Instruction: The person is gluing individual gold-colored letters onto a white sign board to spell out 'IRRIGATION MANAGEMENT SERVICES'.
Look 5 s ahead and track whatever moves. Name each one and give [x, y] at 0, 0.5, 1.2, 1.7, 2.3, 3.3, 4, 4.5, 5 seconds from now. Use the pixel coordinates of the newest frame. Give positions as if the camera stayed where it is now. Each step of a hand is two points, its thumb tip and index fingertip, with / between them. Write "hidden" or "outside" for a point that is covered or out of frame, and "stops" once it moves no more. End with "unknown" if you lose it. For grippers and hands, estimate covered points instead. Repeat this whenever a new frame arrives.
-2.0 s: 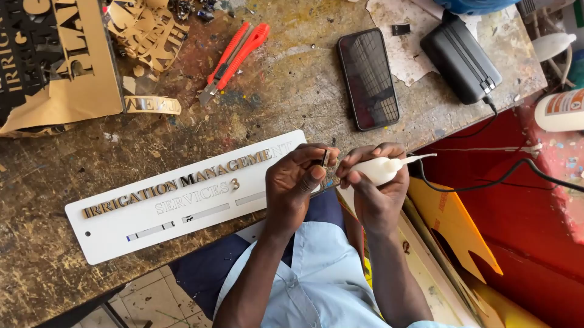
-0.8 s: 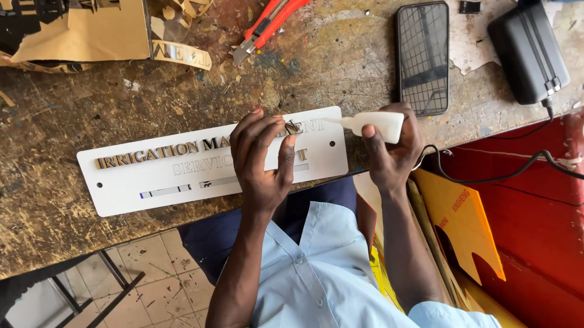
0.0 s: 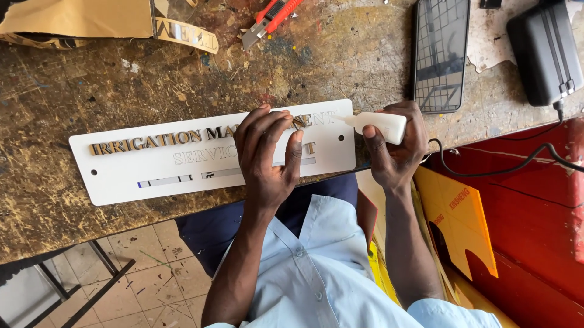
white glue bottle: [380, 126] [377, 126] [378, 127] [384, 132] [385, 133] [380, 132] [379, 135] [401, 117] [366, 65]
gold letter N: [298, 122] [297, 121] [295, 121] [295, 122] [296, 123] [296, 123] [296, 123] [309, 125] [313, 123]
left hand: [299, 132]/[292, 118] [298, 132]/[290, 119] [296, 132]/[289, 118] [295, 133]/[288, 117] [296, 133]/[290, 118] [297, 133]/[290, 118] [296, 133]/[289, 118] [308, 134]/[305, 120] [309, 132]/[309, 122]
right hand: [369, 128]/[379, 115] [366, 128]/[378, 116] [365, 130]/[377, 117] [371, 132]/[383, 121] [370, 133]/[383, 124] [364, 134]/[378, 121] [364, 137]/[377, 124] [403, 126]/[413, 108] [355, 70]/[369, 49]

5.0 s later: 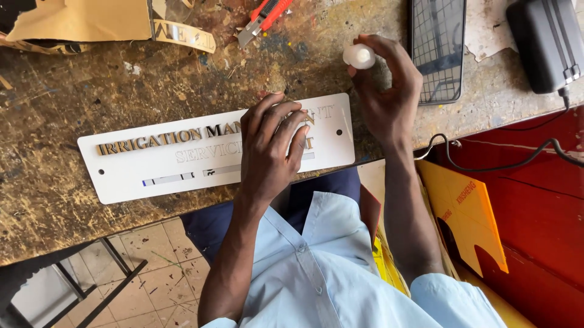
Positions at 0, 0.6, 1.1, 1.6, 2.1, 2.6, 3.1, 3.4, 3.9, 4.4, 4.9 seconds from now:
left hand: [304, 125]/[304, 115] [311, 121]/[310, 110] [315, 121]/[312, 103] [307, 121]/[308, 106] [312, 120]/[313, 109] [311, 118]/[313, 110] [311, 118]/[313, 110] [311, 120]/[313, 107] [307, 123]/[312, 109] [305, 121]/[310, 110] [300, 137]/[299, 131]
right hand: [349, 63]/[361, 40] [320, 121]/[318, 105] [322, 117]/[319, 106] [323, 115]/[319, 105] [323, 116]/[319, 105] [325, 116]/[319, 105] [325, 116]/[319, 105] [326, 116]/[320, 106] [325, 115]/[319, 105] [344, 110]/[330, 103] [351, 108]/[337, 102]

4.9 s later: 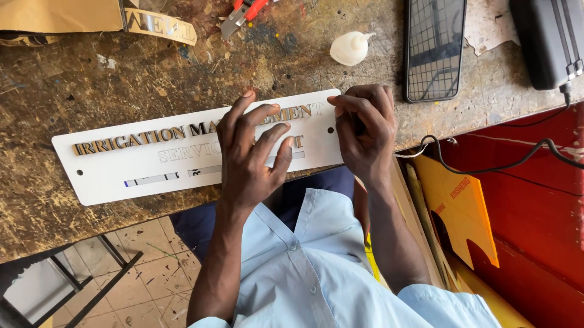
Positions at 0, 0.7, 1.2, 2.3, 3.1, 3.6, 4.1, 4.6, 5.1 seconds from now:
white glue bottle: [349, 48] [353, 51] [395, 115] [383, 117] [390, 117] [385, 120] stops
gold letter T: [298, 141] [294, 142] [307, 132] stops
left hand: [290, 136]/[289, 129] [294, 146]/[288, 139] [312, 139]/[304, 127] [306, 137]/[299, 124] stops
right hand: [343, 106]/[328, 100] [347, 67]/[360, 34] [377, 118]/[398, 103] [365, 118]/[383, 105] [373, 118]/[391, 107] stops

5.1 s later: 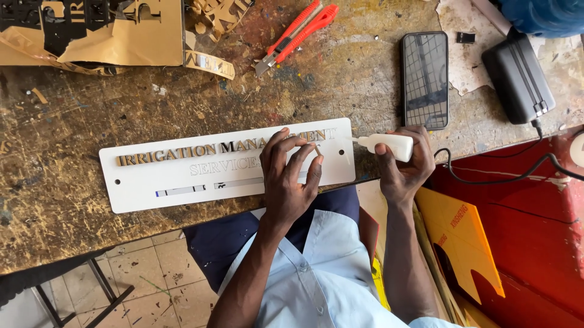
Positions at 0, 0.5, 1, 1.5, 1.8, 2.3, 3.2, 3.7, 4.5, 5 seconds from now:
white glue bottle: [389, 146] [402, 135] [371, 105] stops
gold letter T: [318, 151] [265, 154] [232, 175] [331, 171] [341, 170] [340, 174] [337, 164] [333, 138] stops
left hand: [320, 157]/[315, 146] [268, 160]/[261, 149] [233, 182]/[226, 170] [329, 180]/[329, 165] [330, 177]/[340, 165] [335, 182]/[341, 166] [333, 167]/[336, 158] [327, 147]/[325, 136] [331, 140]/[330, 127] [329, 139]/[330, 128]
right hand: [377, 144]/[389, 136] [389, 143]/[417, 134] [363, 108]/[383, 102] [346, 175]/[354, 160] [336, 177]/[340, 164] [339, 177]/[343, 167] [338, 168]/[338, 160] [339, 138]/[340, 128] [337, 135]/[334, 126] [337, 135]/[334, 126]

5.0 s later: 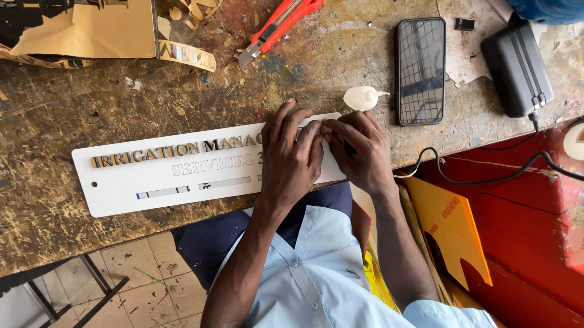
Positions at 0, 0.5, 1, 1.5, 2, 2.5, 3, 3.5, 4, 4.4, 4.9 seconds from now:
left hand: [318, 135]/[320, 124] [318, 135]/[320, 125] [316, 138]/[319, 125] [307, 142]/[310, 130] stops
right hand: [327, 132]/[323, 122] [327, 132]/[325, 124] [327, 131]/[325, 123] [327, 131]/[324, 122] [327, 132]/[324, 120] [328, 133]/[325, 120] [327, 132]/[326, 123] [327, 133]/[327, 122] [327, 133]/[325, 123] [327, 133]/[326, 123] [340, 132]/[334, 120]

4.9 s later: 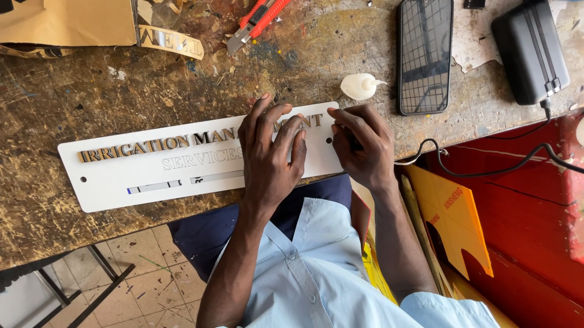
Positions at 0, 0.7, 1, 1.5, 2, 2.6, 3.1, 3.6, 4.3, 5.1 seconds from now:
white glue bottle: [360, 86] [360, 86] [360, 86] [360, 86] [360, 86] [372, 81] [359, 84] [368, 91] [368, 71] [351, 90]
white sign board: [203, 157] [203, 157] [203, 157] [210, 157] [209, 146] [220, 121] [211, 120] [213, 122] [219, 119] [213, 124]
left hand: [301, 130]/[303, 118] [251, 147]/[251, 135] [236, 176]/[235, 166] [249, 190]/[243, 182] [249, 175]/[242, 167] [260, 145]/[251, 138] [250, 143]/[248, 140] [253, 149]/[254, 145] [111, 181]/[99, 176] [106, 186]/[100, 188]
right hand: [336, 123]/[330, 110] [343, 122]/[335, 118] [340, 124]/[332, 120] [348, 129]/[340, 124] [364, 107]/[403, 88] [364, 87]/[384, 84] [355, 90]/[372, 82] [365, 94]/[382, 73] [367, 81]/[394, 50] [269, 149]/[260, 140]

